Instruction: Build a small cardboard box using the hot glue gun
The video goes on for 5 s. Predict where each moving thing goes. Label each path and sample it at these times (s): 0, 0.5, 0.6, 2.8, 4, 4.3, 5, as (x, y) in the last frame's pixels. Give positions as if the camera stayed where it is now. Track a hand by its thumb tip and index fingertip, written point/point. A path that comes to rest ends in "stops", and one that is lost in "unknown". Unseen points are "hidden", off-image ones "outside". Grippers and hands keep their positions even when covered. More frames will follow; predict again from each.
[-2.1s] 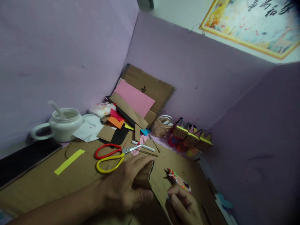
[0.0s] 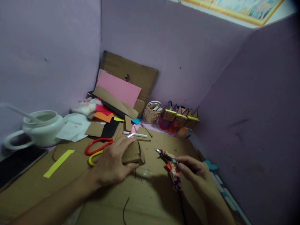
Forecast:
small cardboard box: (134, 154) (132, 158) (134, 156) (135, 163) (140, 164) (142, 166) (145, 175)
black pen: (169, 158) (162, 164) (162, 162) hidden (178, 148) stops
left hand: (136, 161)/(137, 139) (135, 149)/(138, 136) (135, 150)/(139, 136) (139, 172)/(143, 144) (144, 166)/(140, 149) (146, 172)/(138, 151) (135, 183)/(151, 165)
right hand: (176, 163)/(173, 161) (169, 167)/(166, 165) (168, 167)/(164, 165) unknown

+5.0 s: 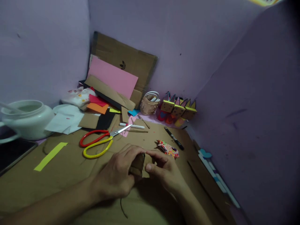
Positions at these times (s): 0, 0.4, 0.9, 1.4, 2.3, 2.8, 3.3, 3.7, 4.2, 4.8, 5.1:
small cardboard box: (142, 165) (140, 161) (144, 157) (143, 163) (129, 141) (131, 145) (137, 149) (136, 146) (137, 145) (141, 150) (137, 153)
left hand: (132, 173)/(148, 155) (137, 169)/(144, 150) (140, 156)/(142, 144) (141, 164)/(140, 141) (125, 136)/(129, 129) (128, 138)/(137, 136) (138, 152)/(133, 130) (139, 153)/(132, 128) (139, 155)/(130, 129) (139, 157)/(140, 135) (139, 157)/(142, 140)
right hand: (143, 167)/(142, 153) (146, 161)/(145, 148) (143, 159)/(146, 143) (145, 165)/(144, 145) (168, 164)/(172, 158) (129, 161)/(141, 132) (136, 164)/(144, 135) (140, 158)/(145, 145) (143, 159)/(144, 144) (144, 159)/(143, 159) (145, 158)/(141, 161)

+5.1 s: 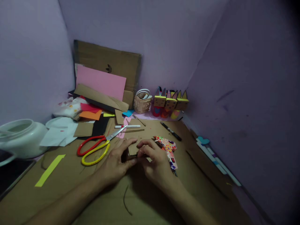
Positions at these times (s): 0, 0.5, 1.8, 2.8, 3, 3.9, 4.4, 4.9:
small cardboard box: (133, 153) (126, 146) (140, 155) (142, 157) (143, 158) (144, 162) stops
colorful patterned hot glue gun: (167, 146) (165, 147) (167, 146) (173, 142) (189, 144) (171, 170) stops
left hand: (136, 156)/(137, 140) (131, 148)/(125, 129) (137, 153)/(138, 145) (140, 153)/(139, 146) (140, 153)/(139, 145) (141, 157)/(141, 148) stops
right hand: (141, 156)/(137, 159) (169, 143)/(173, 147) (137, 165)/(141, 144) (174, 156)/(174, 154) (185, 161)/(177, 152) (174, 188)/(162, 185) stops

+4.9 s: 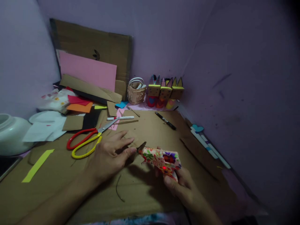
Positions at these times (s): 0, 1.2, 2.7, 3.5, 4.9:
small cardboard box: (136, 153) (136, 153) (135, 151) (135, 142) (135, 140)
colorful patterned hot glue gun: (163, 160) (166, 154) (164, 139) stops
left hand: (133, 147)/(133, 139) (132, 148)/(133, 139) (129, 144)/(130, 137) (130, 153)/(135, 139) (132, 153)/(127, 141)
right hand: (164, 176)/(156, 174) (164, 169)/(159, 170) (153, 147)/(157, 129) (130, 154)/(134, 127) (140, 145)/(139, 128)

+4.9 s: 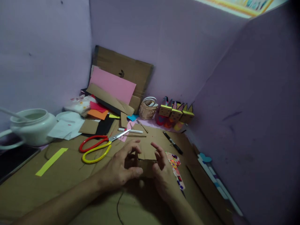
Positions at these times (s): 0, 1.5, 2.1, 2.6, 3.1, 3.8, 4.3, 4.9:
small cardboard box: (147, 156) (141, 160) (141, 160) (138, 160) (126, 144) (126, 145) (128, 147) (129, 147)
colorful patterned hot glue gun: (173, 162) (173, 162) (173, 162) (173, 162) (170, 161) (170, 149) (160, 166) (160, 166)
left hand: (142, 169)/(139, 156) (138, 169)/(137, 163) (137, 170)/(140, 151) (140, 173)/(138, 145) (132, 149)/(124, 130) (132, 151)/(123, 130) (131, 153)/(125, 131) (132, 154)/(126, 131)
right hand: (154, 163)/(150, 145) (145, 169)/(146, 169) (148, 165)/(151, 163) (147, 164)/(151, 161) (175, 168)/(180, 172) (169, 164)/(159, 157) (156, 178)/(151, 169) (156, 180)/(151, 174)

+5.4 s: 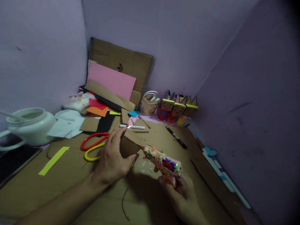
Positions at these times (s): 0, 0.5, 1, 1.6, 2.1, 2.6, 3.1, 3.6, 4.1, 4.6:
small cardboard box: (131, 144) (130, 143) (141, 157) (141, 154) (144, 157) (143, 156) stops
colorful patterned hot glue gun: (164, 162) (166, 162) (174, 147) (172, 151) stops
left hand: (134, 150)/(127, 128) (134, 150)/(125, 128) (145, 168)/(144, 143) (133, 165)/(144, 139) (132, 176)/(147, 143) (136, 167)/(145, 142) (137, 148)/(138, 140) (136, 157)/(143, 146) (134, 156)/(143, 147) (135, 158)/(141, 152)
right hand: (159, 178)/(156, 174) (162, 176)/(157, 171) (173, 152)/(175, 159) (141, 170)/(145, 137) (142, 169)/(148, 140) (142, 170)/(150, 138) (139, 173)/(147, 139) (139, 172)/(146, 139) (143, 170)/(146, 162) (144, 170)/(147, 163)

